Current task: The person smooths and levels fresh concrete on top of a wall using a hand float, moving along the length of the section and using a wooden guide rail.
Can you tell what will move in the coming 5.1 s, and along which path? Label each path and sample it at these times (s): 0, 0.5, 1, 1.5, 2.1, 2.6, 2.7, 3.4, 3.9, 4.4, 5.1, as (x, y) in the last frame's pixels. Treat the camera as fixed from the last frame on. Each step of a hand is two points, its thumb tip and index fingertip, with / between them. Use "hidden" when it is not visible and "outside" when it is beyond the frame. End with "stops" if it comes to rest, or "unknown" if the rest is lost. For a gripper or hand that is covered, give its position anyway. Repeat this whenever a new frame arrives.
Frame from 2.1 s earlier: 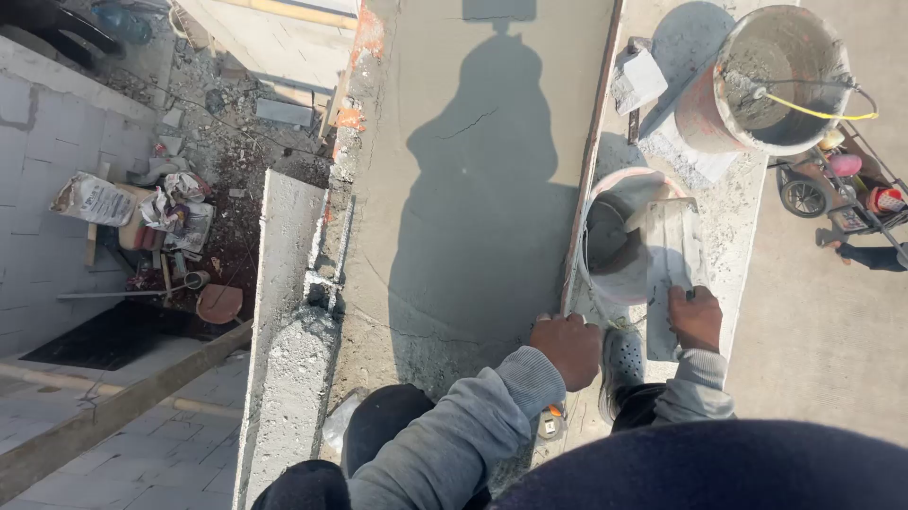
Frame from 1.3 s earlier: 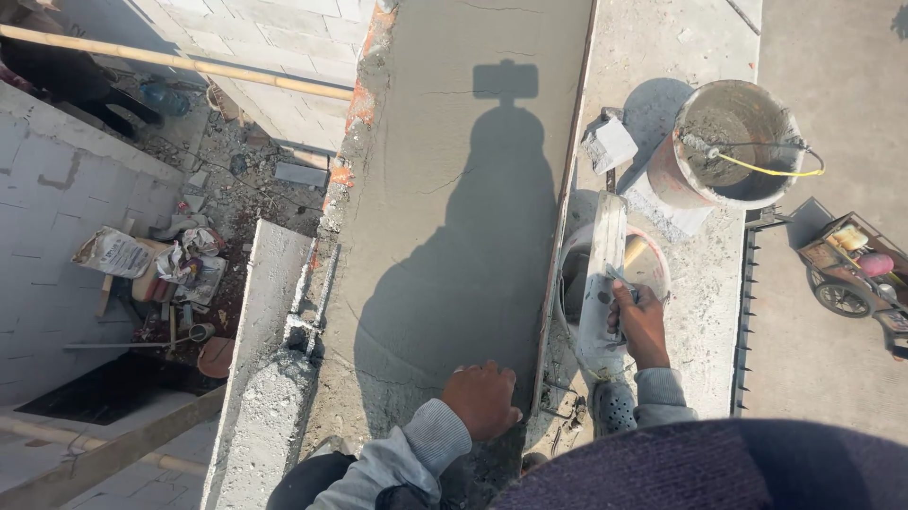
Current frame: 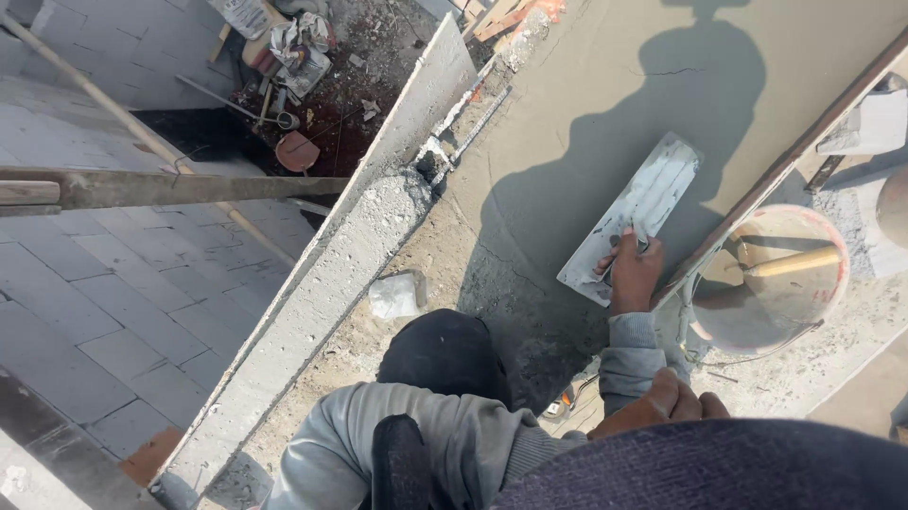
white rectangular hand float: (630, 218) (635, 200) (562, 144) (660, 95) (584, 118) (713, 52) (663, 52) (693, 184) (529, 194) (521, 179) (512, 273)
left hand: (646, 443)/(670, 405) (451, 130)/(435, 102) (445, 163)/(429, 137) (446, 167)/(430, 142) (448, 166)/(435, 136) (445, 171)/(430, 144) (447, 172)/(431, 142) (445, 165)/(436, 140) (448, 162)/(434, 137) stops
right hand: (627, 228)/(634, 232) (632, 202)/(644, 211) (564, 155)/(583, 161) (662, 80)/(671, 99) (574, 133)/(600, 135) (728, 31)/(737, 52) (665, 45)/(684, 56) (704, 178)/(708, 197) (520, 217)/(537, 226) (520, 195)/(540, 199) (507, 297)/(526, 296)

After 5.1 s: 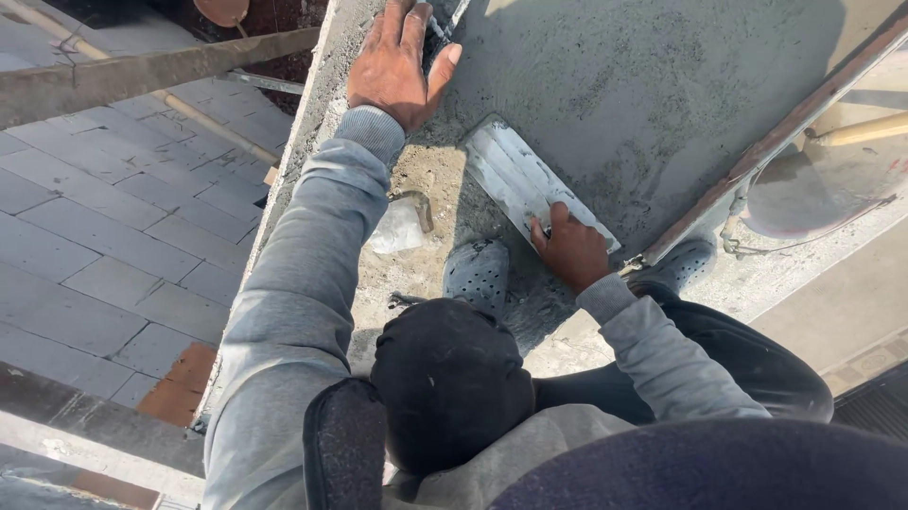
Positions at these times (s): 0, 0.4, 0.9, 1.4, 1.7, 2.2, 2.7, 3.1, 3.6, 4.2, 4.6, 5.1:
white rectangular hand float: (539, 191) (520, 132) (605, 115) (751, 92) outside outside outside outside outside (763, 37) (714, 140) (668, 83)
left hand: (456, 48)/(419, 2) (457, 55)/(418, 18) (464, 53)/(433, 13) (455, 55)/(430, 11) (453, 57)/(426, 10) (452, 60)/(430, 7) (449, 60)/(421, 11) (451, 61)/(422, 12) (456, 60)/(426, 15) (457, 42)/(434, 2) (453, 55)/(436, 18) (478, 73)/(459, 35)
right hand: (534, 221)/(557, 218) (520, 172)/(544, 172) (596, 123)/(619, 127) (739, 102)/(731, 129) outside outside outside outside unknown

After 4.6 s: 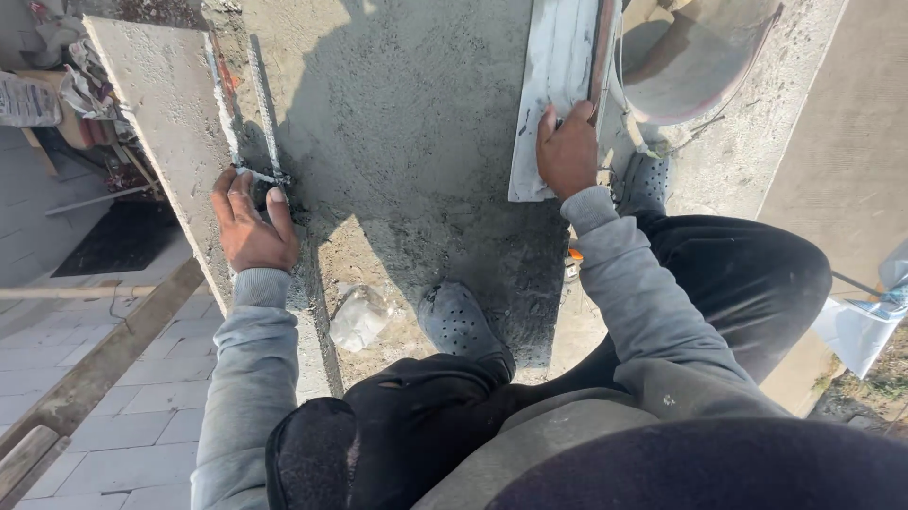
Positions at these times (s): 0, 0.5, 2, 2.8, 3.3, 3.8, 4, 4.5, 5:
white rectangular hand float: (556, 88) (469, 81) (389, 199) (463, 201) (412, 202) (381, 76) (404, 188) (437, 222) (424, 204)
clear plastic cup: (359, 319) (359, 319) (357, 324) (346, 256) (348, 289) (345, 291) (341, 284) (331, 287) (323, 291)
left hand: (273, 193)/(247, 176) (283, 205)/(250, 190) (374, 337)/(336, 318) (369, 269)/(309, 257) (373, 301)/(311, 297) (369, 305)/(308, 298) (365, 300)/(301, 294) (358, 298)/(290, 297) (349, 297)/(279, 297)
right hand: (547, 111)/(570, 115) (454, 111)/(479, 112) (412, 220)/(428, 205) (478, 223)/(495, 202) (421, 212)/(437, 193) (384, 89)/(404, 66) (415, 192)/(430, 171) (450, 239)/(468, 224) (440, 228)/(461, 215)

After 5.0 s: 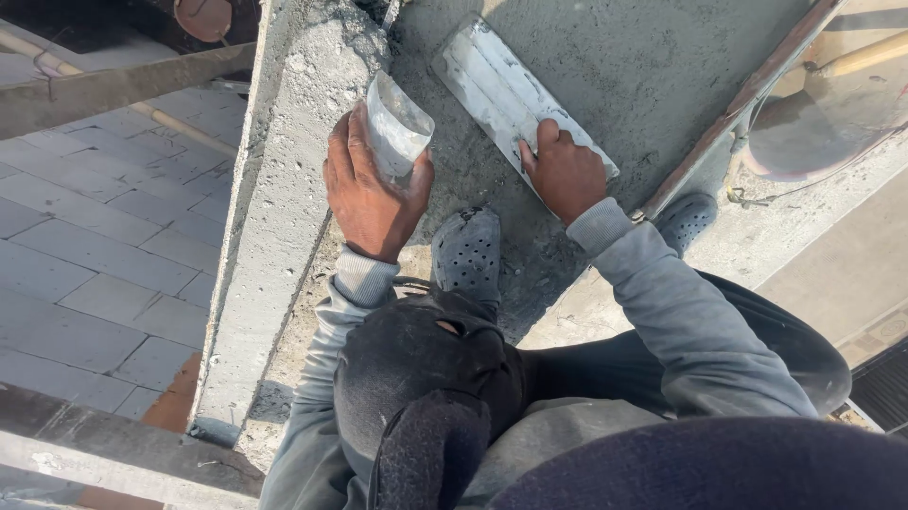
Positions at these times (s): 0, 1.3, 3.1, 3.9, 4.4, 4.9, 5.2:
white rectangular hand float: (522, 113) (556, 155) outside (627, 0) outside outside outside
clear plastic cup: (396, 130) (444, 128) (485, 120) (502, 129) stops
left hand: (421, 153)/(355, 104) (468, 153)/(421, 92) (520, 119)/(497, 80) (637, 36)/(604, 48) outside outside outside
right hand: (522, 147)/(551, 145) (554, 188)/(576, 193) outside (802, 223)/(804, 201) outside outside outside

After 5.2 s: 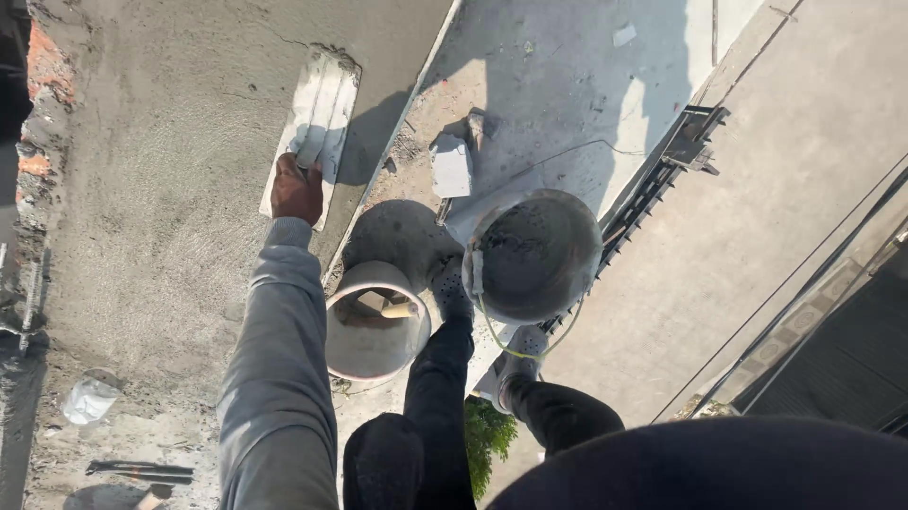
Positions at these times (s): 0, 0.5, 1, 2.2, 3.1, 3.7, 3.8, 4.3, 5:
white rectangular hand float: (314, 136) outside outside (320, 50) (331, 59) (384, 114) (396, 91) outside (211, 71)
left hand: (316, 161)/(293, 155) outside outside outside (371, 177)/(387, 196) (379, 183)/(382, 204) (379, 180)/(382, 199) (379, 174)/(382, 181) (383, 175)/(384, 186)
right hand: (631, 339)/(632, 335) (723, 87)/(722, 91) outside (331, 41)/(318, 10) (342, 56)/(326, 30) (393, 111)/(380, 90) (412, 90)/(399, 67) (448, 1)/outside (203, 83)/(183, 58)

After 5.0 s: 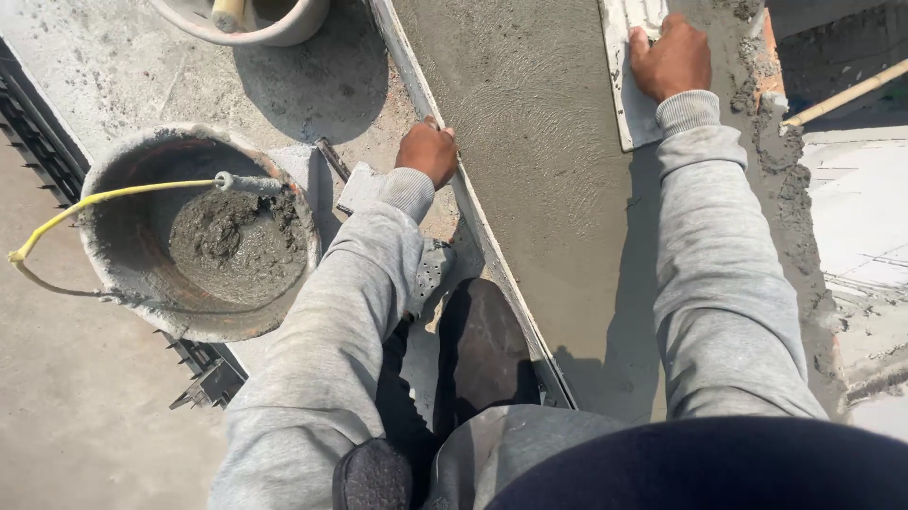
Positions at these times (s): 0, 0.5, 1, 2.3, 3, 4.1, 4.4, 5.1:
white rectangular hand float: (638, 50) (703, 313) (595, 212) (527, 129) (567, 124) (731, 414) (738, 460) (750, 487)
left hand: (447, 131)/(430, 120) (447, 124)/(428, 132) (567, 191)/(524, 186) (464, 168)/(461, 168) (469, 164)/(463, 174) (443, 162)/(419, 161) (483, 216)/(459, 217) (475, 246)/(466, 241)
right hand: (641, 32)/(665, 36) (705, 316)/(723, 324) (592, 222)/(613, 226) (518, 138)/(548, 134) (571, 134)/(600, 137) (731, 417)/(735, 431) (749, 457)/(738, 467) (754, 486)/(744, 498)

